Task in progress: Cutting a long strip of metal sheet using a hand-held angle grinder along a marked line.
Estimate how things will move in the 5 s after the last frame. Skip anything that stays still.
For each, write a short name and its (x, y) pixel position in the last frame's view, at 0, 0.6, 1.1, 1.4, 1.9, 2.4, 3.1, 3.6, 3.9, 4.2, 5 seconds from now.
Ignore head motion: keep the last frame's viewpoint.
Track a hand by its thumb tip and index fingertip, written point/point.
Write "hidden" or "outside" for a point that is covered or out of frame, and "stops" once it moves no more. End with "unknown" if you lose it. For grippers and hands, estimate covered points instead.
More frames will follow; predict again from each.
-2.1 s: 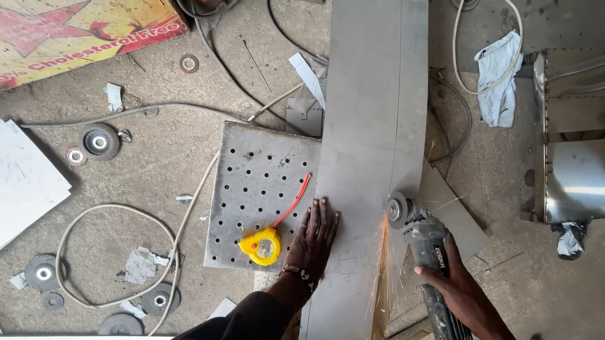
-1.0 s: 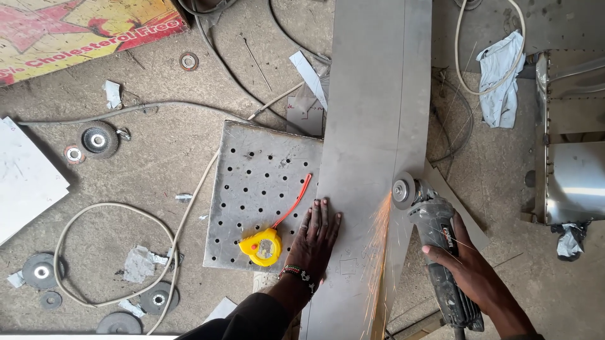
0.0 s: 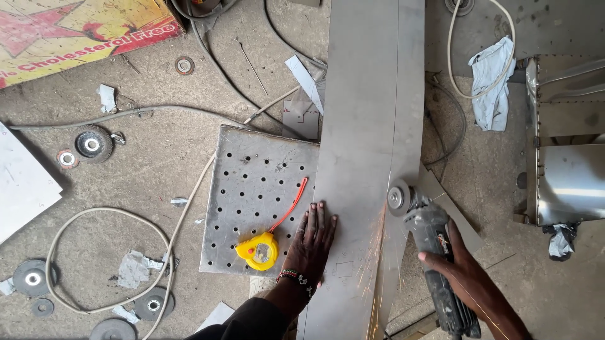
black angle grinder: (432, 242) (430, 246) (434, 231) (432, 234) (435, 228) (433, 229) (453, 226) (447, 207) (446, 201) (439, 206) (445, 252)
long grey metal sheet: (367, 162) (368, 162) (369, 157) (369, 156) (369, 159) (370, 161) (372, 165) (372, 167) (374, 167) (362, 170) (370, 190)
left hand: (322, 282)/(334, 216) (323, 286)/(336, 218) (323, 287)/(336, 218) (322, 288)/(335, 218) (324, 285)/(335, 217) (325, 286)/(336, 218) (327, 278)/(338, 217) (321, 223)/(333, 209) (334, 214)/(337, 209) (340, 123)/(310, 111) (326, 166)/(323, 169)
right hand: (424, 250)/(446, 211) (421, 258)/(443, 221) (424, 241)/(450, 205) (423, 245)/(449, 211) (423, 234)/(445, 196) (423, 236)/(451, 204) (445, 231)/(449, 212) (442, 205)/(447, 199) (442, 199)/(444, 196) (435, 201)/(437, 201) (440, 242)/(440, 248)

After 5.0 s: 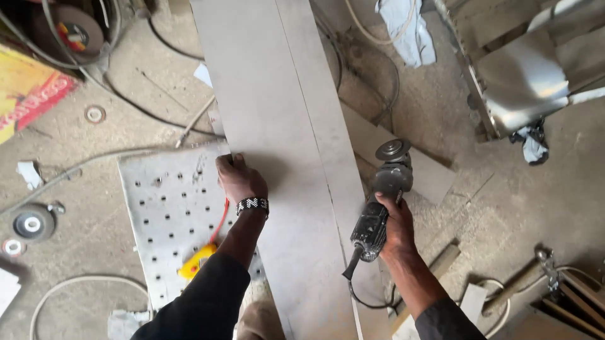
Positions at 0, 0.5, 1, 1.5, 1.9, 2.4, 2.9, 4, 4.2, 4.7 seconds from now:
black angle grinder: (383, 198) (384, 248) (409, 279) (381, 298) (376, 293) (371, 282) (372, 284) (367, 270) (367, 274) (364, 267)
long grey metal sheet: (293, 165) (292, 190) (290, 180) (291, 196) (291, 196) (289, 192) (291, 192) (288, 186) stops
left hand: (236, 159)/(238, 163) (264, 220)/(222, 202) (266, 235)/(256, 195) (264, 221)/(262, 194) stops
right hand: (372, 190)/(381, 197) (377, 246)/(380, 247) (399, 296)/(411, 256) (377, 327)/(389, 265) (369, 317)/(383, 255) (363, 309)/(380, 251) (366, 307)/(381, 250) (360, 298)/(374, 241) (360, 303)/(377, 245) (356, 295)/(375, 238)

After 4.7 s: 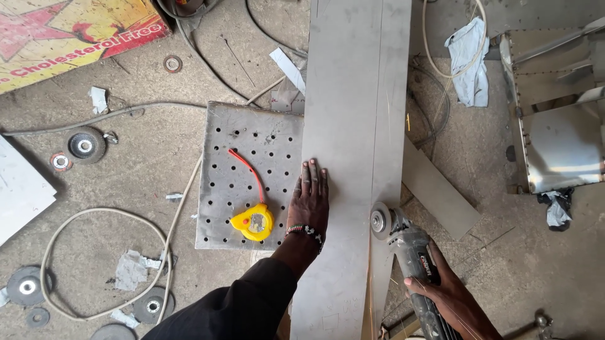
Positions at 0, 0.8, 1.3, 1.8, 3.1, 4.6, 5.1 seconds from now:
black angle grinder: (414, 258) (415, 249) (415, 243) (416, 236) (418, 243) (419, 226) (419, 217)
right hand: (407, 279)/(427, 236) (405, 265)/(423, 223) (407, 258)/(425, 218) (407, 251)/(421, 210) (408, 259)/(429, 219) (409, 241)/(424, 199) (409, 231)/(431, 192)

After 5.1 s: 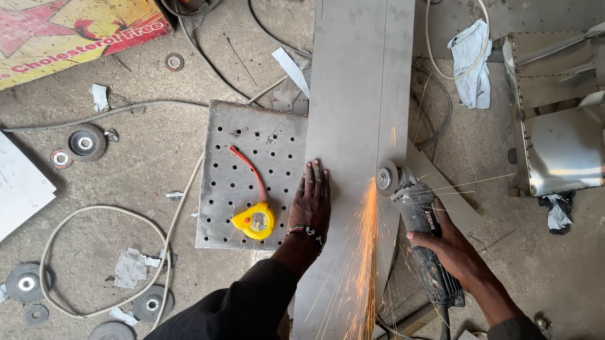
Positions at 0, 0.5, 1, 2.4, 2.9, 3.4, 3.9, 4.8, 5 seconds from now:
black angle grinder: (422, 219) (419, 238) (423, 223) (430, 204) (428, 208) (427, 197) (428, 187) (429, 189) (427, 201)
long grey metal sheet: (356, 168) (357, 167) (358, 162) (361, 128) (361, 135) (359, 132) (359, 128) (360, 132) (360, 136)
left hand: (320, 201)/(326, 171) (320, 198)/(326, 171) (320, 199)/(326, 171) (330, 155)/(336, 130) (330, 157)/(336, 132) (329, 168)/(335, 133) (327, 163)/(335, 132) stops
right hand: (411, 233)/(433, 194) (410, 254)/(431, 216) (412, 236)/(434, 198) (422, 213)/(440, 181) (418, 219)/(431, 184) (420, 207)/(436, 175) (419, 198)/(434, 165) (421, 199)/(442, 165) (420, 211)/(438, 177)

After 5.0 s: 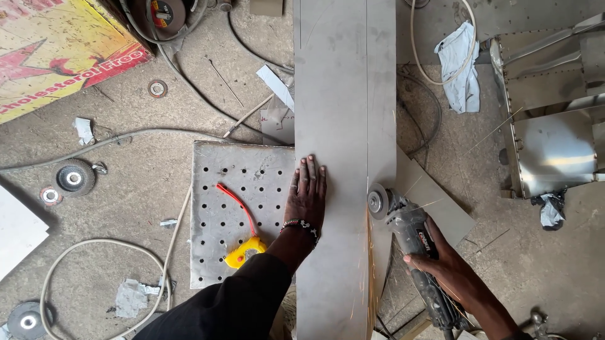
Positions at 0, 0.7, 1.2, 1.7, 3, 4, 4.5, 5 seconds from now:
black angle grinder: (413, 240) (411, 248) (411, 237) (410, 228) (413, 215) (411, 201) (410, 210) (409, 208)
right hand: (406, 255)/(424, 212) (404, 263)/(419, 220) (401, 249)/(419, 208) (400, 241)/(416, 196) (403, 226)/(421, 187) (399, 213)/(420, 172) (397, 223)/(421, 179) (396, 220)/(420, 180)

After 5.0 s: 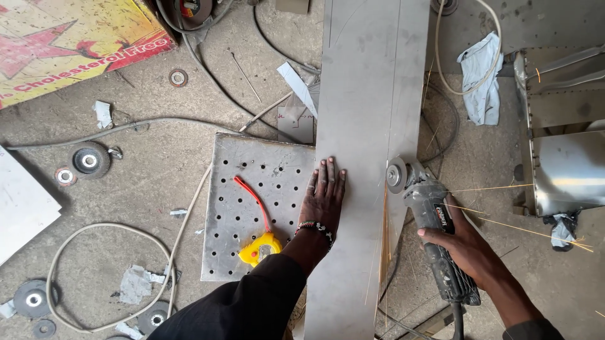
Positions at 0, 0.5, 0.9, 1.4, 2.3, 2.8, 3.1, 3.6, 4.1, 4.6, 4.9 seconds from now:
black angle grinder: (434, 217) (432, 214) (434, 209) (485, 232) (484, 304) (451, 283) (442, 275) (437, 269) (438, 261) (437, 257) (437, 251)
long grey metal sheet: (366, 165) (366, 162) (364, 166) (366, 170) (352, 192) (360, 192) stops
left hand: (332, 198)/(342, 171) (334, 197)/(342, 171) (337, 191)/(343, 169) (347, 122)/(323, 102) (322, 188)/(311, 191) (327, 190)/(303, 162) (320, 182)/(314, 163) (315, 181)/(316, 153) (329, 221)/(318, 158) stops
right hand: (422, 229)/(446, 190) (420, 226)/(444, 185) (425, 219)/(433, 202) (478, 241)/(479, 218) (483, 323)/(489, 267) (447, 298)/(453, 253) (439, 290)/(447, 246) (432, 286)/(439, 244) (432, 276)/(440, 233) (429, 270)/(439, 226) (429, 265)/(442, 221)

